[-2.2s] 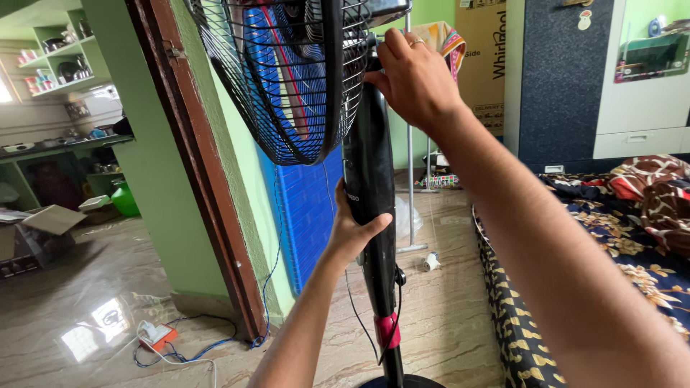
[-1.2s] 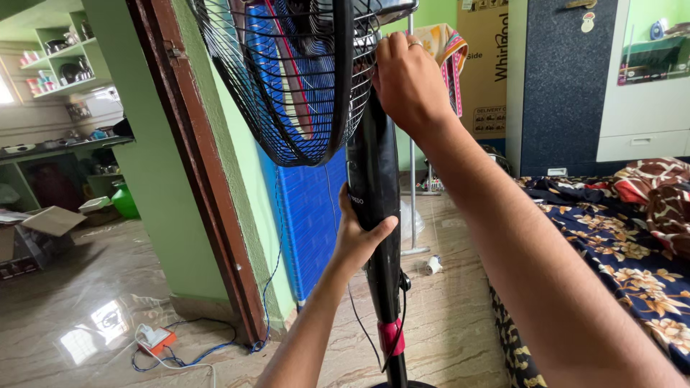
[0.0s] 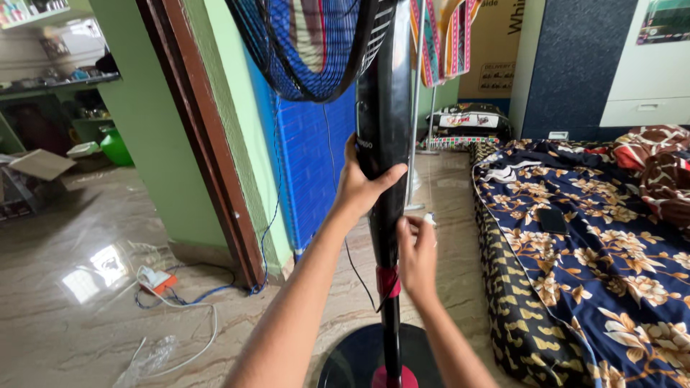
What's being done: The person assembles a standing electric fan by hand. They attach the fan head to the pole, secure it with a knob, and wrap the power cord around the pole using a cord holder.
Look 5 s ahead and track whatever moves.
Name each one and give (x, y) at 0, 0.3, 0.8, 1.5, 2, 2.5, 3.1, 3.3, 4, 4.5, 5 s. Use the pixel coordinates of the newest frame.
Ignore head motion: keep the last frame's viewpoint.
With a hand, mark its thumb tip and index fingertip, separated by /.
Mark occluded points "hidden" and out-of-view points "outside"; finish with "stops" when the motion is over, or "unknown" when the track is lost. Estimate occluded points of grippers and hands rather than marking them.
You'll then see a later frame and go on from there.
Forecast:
black pedestal fan: (384, 162) (387, 193) (392, 211) (386, 215) (384, 217) (385, 217) (387, 213) (389, 213) (394, 219) stops
left hand: (400, 170)/(356, 133) (386, 241)/(377, 207) (407, 241)/(392, 214) (397, 241)/(384, 221) (395, 242)/(382, 222) (396, 243)/(382, 225) (398, 234)/(385, 226) (401, 233)/(385, 219) (405, 236)/(393, 227) stops
right hand: (403, 219)/(409, 220) (374, 269)/(393, 258) (374, 279)/(385, 274) (406, 221)/(391, 216) (407, 215)/(389, 222) (407, 219)/(394, 234) (405, 271)/(397, 259) (371, 274)/(391, 265) (376, 276)/(385, 270) (382, 277)/(388, 274) (385, 266)/(400, 261)

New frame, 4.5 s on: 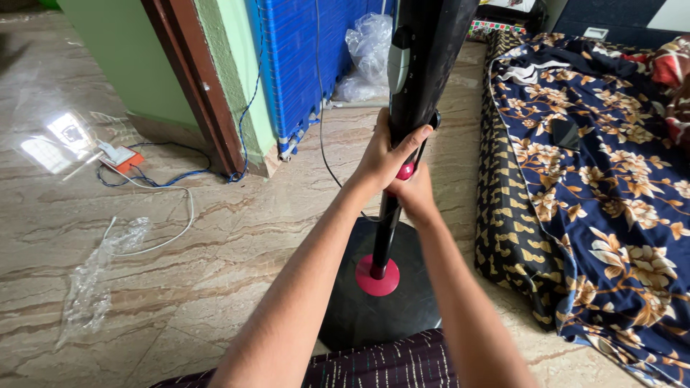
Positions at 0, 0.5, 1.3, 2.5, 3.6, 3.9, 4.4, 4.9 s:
black pedestal fan: (411, 108) (412, 111) (412, 113) (399, 145) (381, 165) (381, 165) (365, 166) (348, 161)
left hand: (427, 132)/(408, 117) (429, 131)/(405, 119) (424, 137)/(398, 117) (412, 149)/(388, 119) (333, 284)/(324, 254) (333, 293)/(337, 266) (340, 273)/(335, 252) (335, 246)/(328, 229)
right hand: (381, 175)/(388, 172) (387, 163)/(404, 158) (382, 161)/(392, 163) (377, 185)/(388, 171) (370, 154)/(383, 144) (368, 182)/(387, 168) (366, 173)/(377, 155) (350, 151)/(364, 123)

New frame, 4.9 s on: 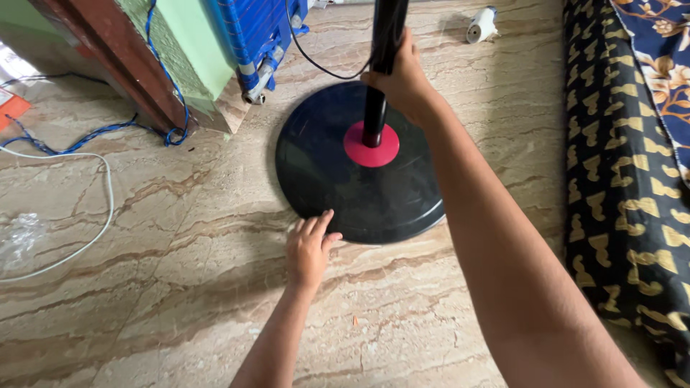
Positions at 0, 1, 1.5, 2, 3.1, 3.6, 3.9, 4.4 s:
black pedestal fan: (374, 119) (364, 106) (356, 90) (357, 77) (358, 87) stops
green-handled screwdriver: hidden hidden hidden hidden hidden (375, 281) (390, 288) (268, 384)
left hand: (342, 234)/(331, 210) (337, 195)/(330, 172) (351, 173)/(345, 148) (348, 182)/(348, 154) (249, 375)/(241, 347) (259, 371)/(249, 342) (262, 368)/(251, 341) (294, 372)/(314, 362)
right hand: (363, 81)/(388, 27) (370, 194)/(383, 177) (384, 176)/(394, 142) (383, 167)/(392, 127) (359, 369)/(357, 363) (392, 330)/(382, 304) (385, 328)/(381, 316) outside

